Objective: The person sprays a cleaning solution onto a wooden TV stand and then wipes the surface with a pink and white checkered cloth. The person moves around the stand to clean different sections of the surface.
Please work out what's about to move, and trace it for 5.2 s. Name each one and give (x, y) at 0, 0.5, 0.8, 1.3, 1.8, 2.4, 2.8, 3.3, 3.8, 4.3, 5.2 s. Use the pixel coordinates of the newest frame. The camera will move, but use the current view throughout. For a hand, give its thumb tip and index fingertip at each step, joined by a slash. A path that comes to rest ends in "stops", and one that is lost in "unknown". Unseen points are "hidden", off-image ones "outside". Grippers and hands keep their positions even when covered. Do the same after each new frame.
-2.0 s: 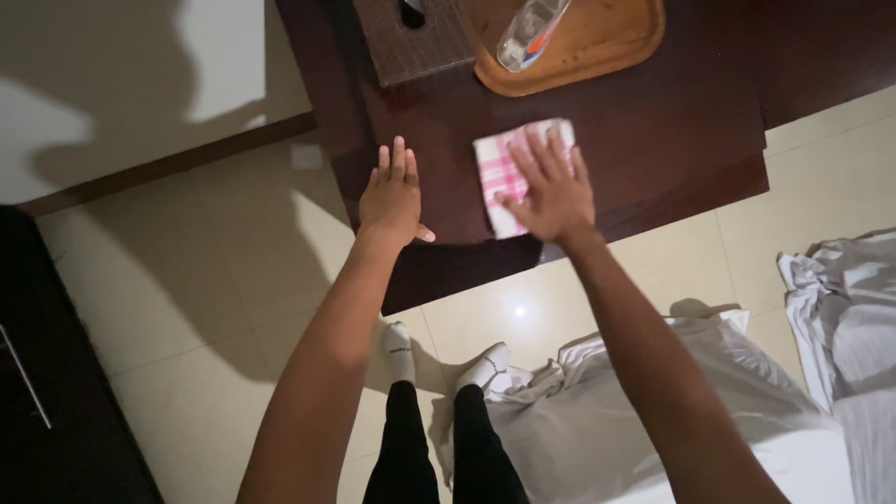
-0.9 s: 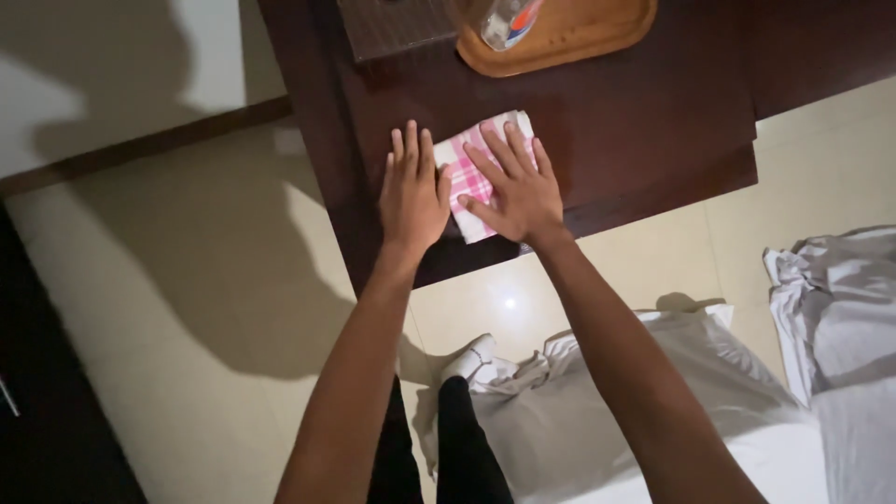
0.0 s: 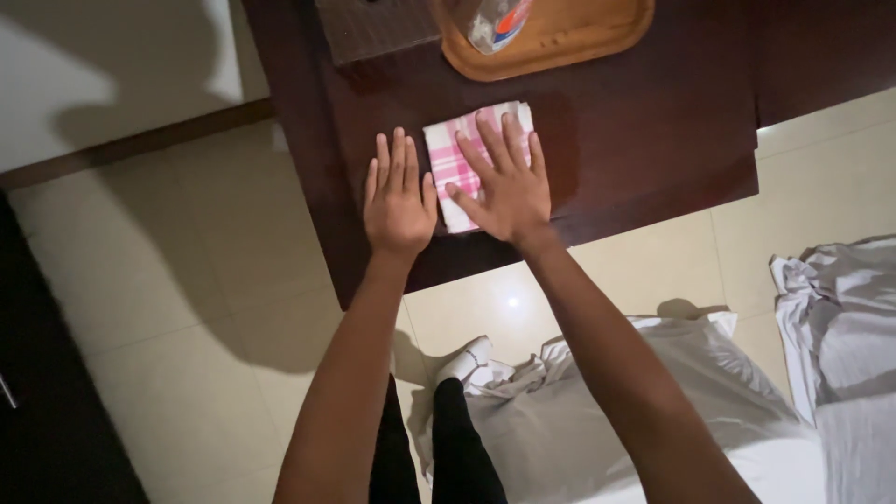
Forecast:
pink and white checkered cloth: (484, 165) (534, 133) (483, 158) (545, 160) (581, 131) (496, 161) (509, 164) (522, 154) (597, 117) (698, 78) (703, 59)
left hand: (426, 175)/(407, 138) (426, 177)/(405, 139) (427, 180)/(407, 141) (427, 181)/(408, 142) (427, 180)/(409, 140) (450, 183)/(423, 140) (479, 177)/(474, 134) (492, 168)/(486, 131) (572, 135)/(566, 95) (673, 98)/(665, 52) (671, 79)/(665, 35)
right hand: (451, 189)/(464, 132) (492, 148)/(516, 94) (445, 180)/(461, 124) (514, 184)/(524, 130) (538, 143)/(565, 91) (459, 179)/(474, 123) (480, 181)/(491, 127) (495, 175)/(500, 119) (574, 139)/(576, 85) (673, 99)/(679, 46) (683, 77)/(691, 20)

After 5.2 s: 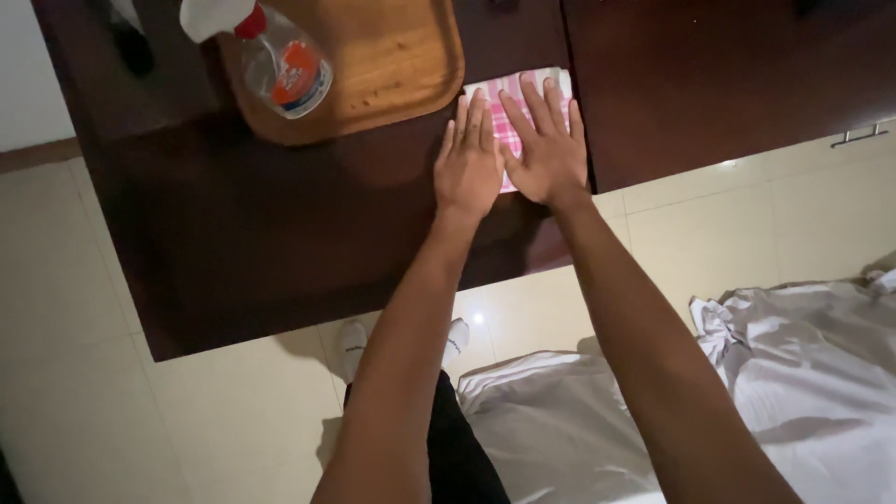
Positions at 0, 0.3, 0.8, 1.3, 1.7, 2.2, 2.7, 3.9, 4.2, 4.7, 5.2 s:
pink and white checkered cloth: (522, 130) (519, 147) (522, 171) (526, 153) (518, 80) (535, 177) (520, 116) (525, 107) (525, 156) (527, 159) (521, 92)
left hand: (499, 146)/(484, 104) (496, 158)/(484, 116) (490, 191)/(477, 151) (500, 204)/(470, 154) (508, 200)/(470, 149) (509, 223)/(469, 159) (515, 227)/(469, 161) (513, 229)/(465, 165) (509, 231)/(464, 167) (512, 224)/(469, 162) (521, 201)/(473, 144)
right hand: (503, 147)/(506, 92) (499, 162)/(504, 109) (492, 187)/(505, 136) (492, 162)/(513, 111) (481, 88)/(502, 37) (505, 193)/(523, 142) (487, 125)/(507, 75) (489, 115)/(510, 65) (491, 169)/(510, 117) (490, 170)/(511, 119) (483, 105)/(504, 55)

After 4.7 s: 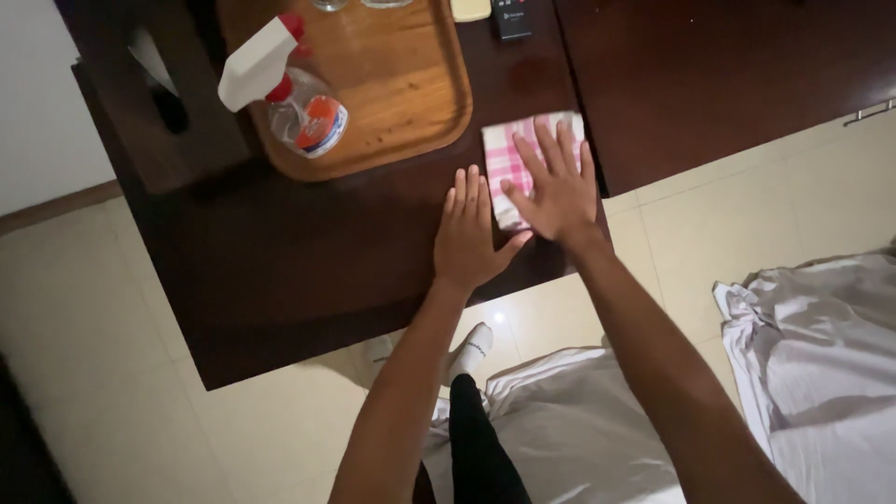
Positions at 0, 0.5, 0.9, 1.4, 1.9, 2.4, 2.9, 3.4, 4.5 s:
pink and white checkered cloth: (538, 171) (527, 108) (517, 164) (505, 178) (480, 183) (419, 201) (364, 228) (356, 232) (356, 232)
left hand: (528, 235)/(483, 179) (535, 212)/(485, 163) (535, 206)/(474, 153) (478, 217)/(439, 174) (422, 254)/(384, 213) (388, 255)/(336, 221) (361, 283)/(309, 248) (371, 316)/(343, 263) (366, 311)/(340, 262)
right hand: (503, 185)/(519, 133) (491, 125)/(507, 74) (497, 194)/(494, 138) (468, 207)/(480, 151) (443, 210)/(454, 150) (379, 226)/(390, 170) (350, 264)/(332, 212) (434, 291)/(432, 232) (423, 297)/(424, 232)

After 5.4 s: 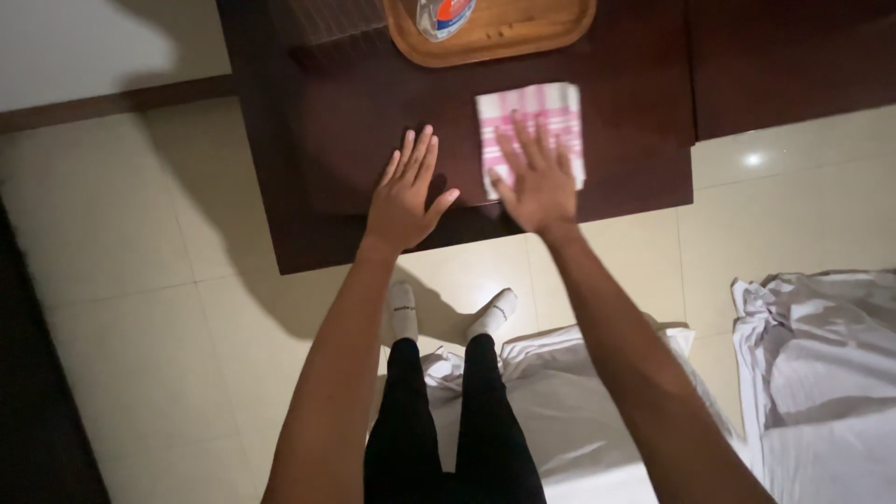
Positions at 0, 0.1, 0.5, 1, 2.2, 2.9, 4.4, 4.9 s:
pink and white checkered cloth: (531, 140) (557, 136) (535, 156) (520, 169) (511, 172) (513, 180) (729, 112) (726, 90)
left hand: (457, 192)/(432, 138) (458, 192)/(434, 138) (466, 206)/(438, 142) (466, 212)/(438, 144) (463, 200)/(435, 137) (482, 144)/(482, 144) (713, 128)/(736, 86) (722, 115)/(717, 87)
right hand: (489, 170)/(498, 125) (515, 163)/(527, 119) (489, 188)/(502, 142) (507, 189)/(523, 138) (498, 189)/(518, 144) (541, 160)/(540, 119) (765, 95)/(791, 59) (739, 86)/(748, 53)

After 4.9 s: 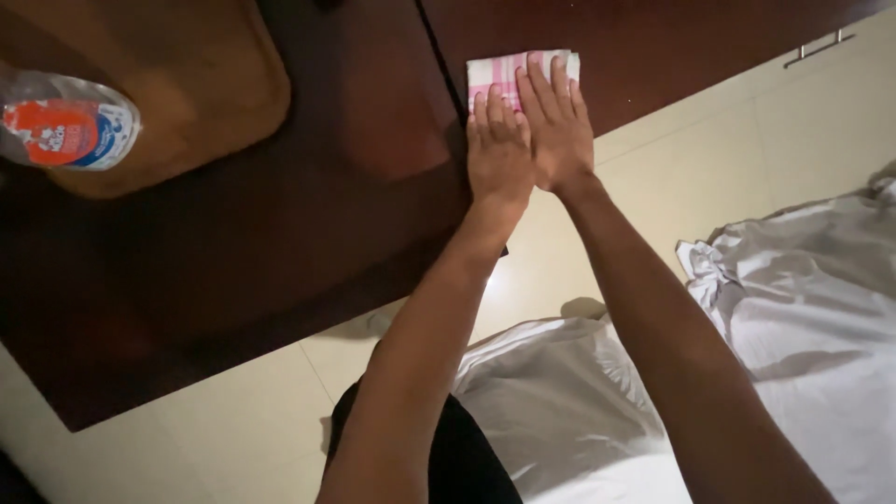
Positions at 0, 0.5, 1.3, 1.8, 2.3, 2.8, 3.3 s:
pink and white checkered cloth: (525, 109) (510, 26) outside outside outside (513, 51) (522, 138)
left hand: (527, 140)/(518, 106) (515, 69)/(503, 30) outside outside outside (512, 83)/(488, 50) (522, 177)/(506, 140)
right hand: (518, 115)/(525, 70) (500, 30)/outside outside outside outside (509, 56)/(502, 10) (517, 148)/(506, 110)

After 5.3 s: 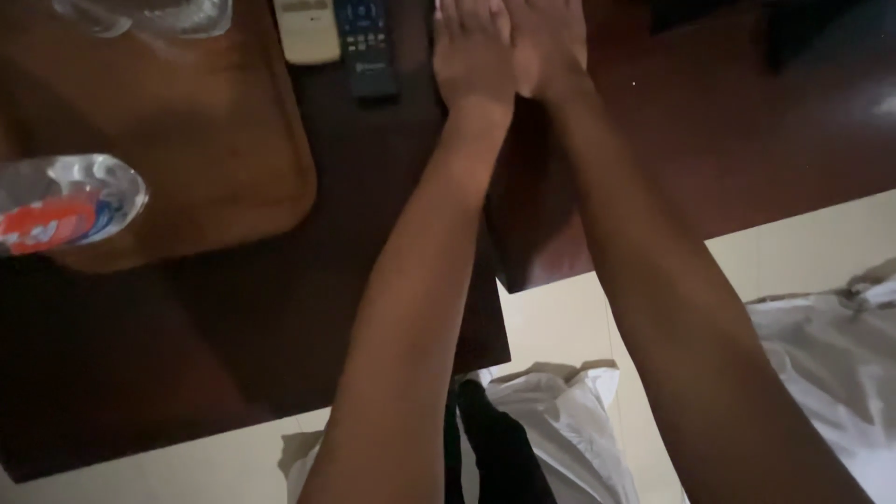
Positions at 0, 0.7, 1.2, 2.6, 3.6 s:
pink and white checkered cloth: hidden (554, 216) (572, 215) (618, 150) (707, 129)
left hand: (495, 38)/outside (542, 250)/(540, 213) (561, 228)/(560, 185) (600, 163)/(615, 113) (696, 136)/(706, 87)

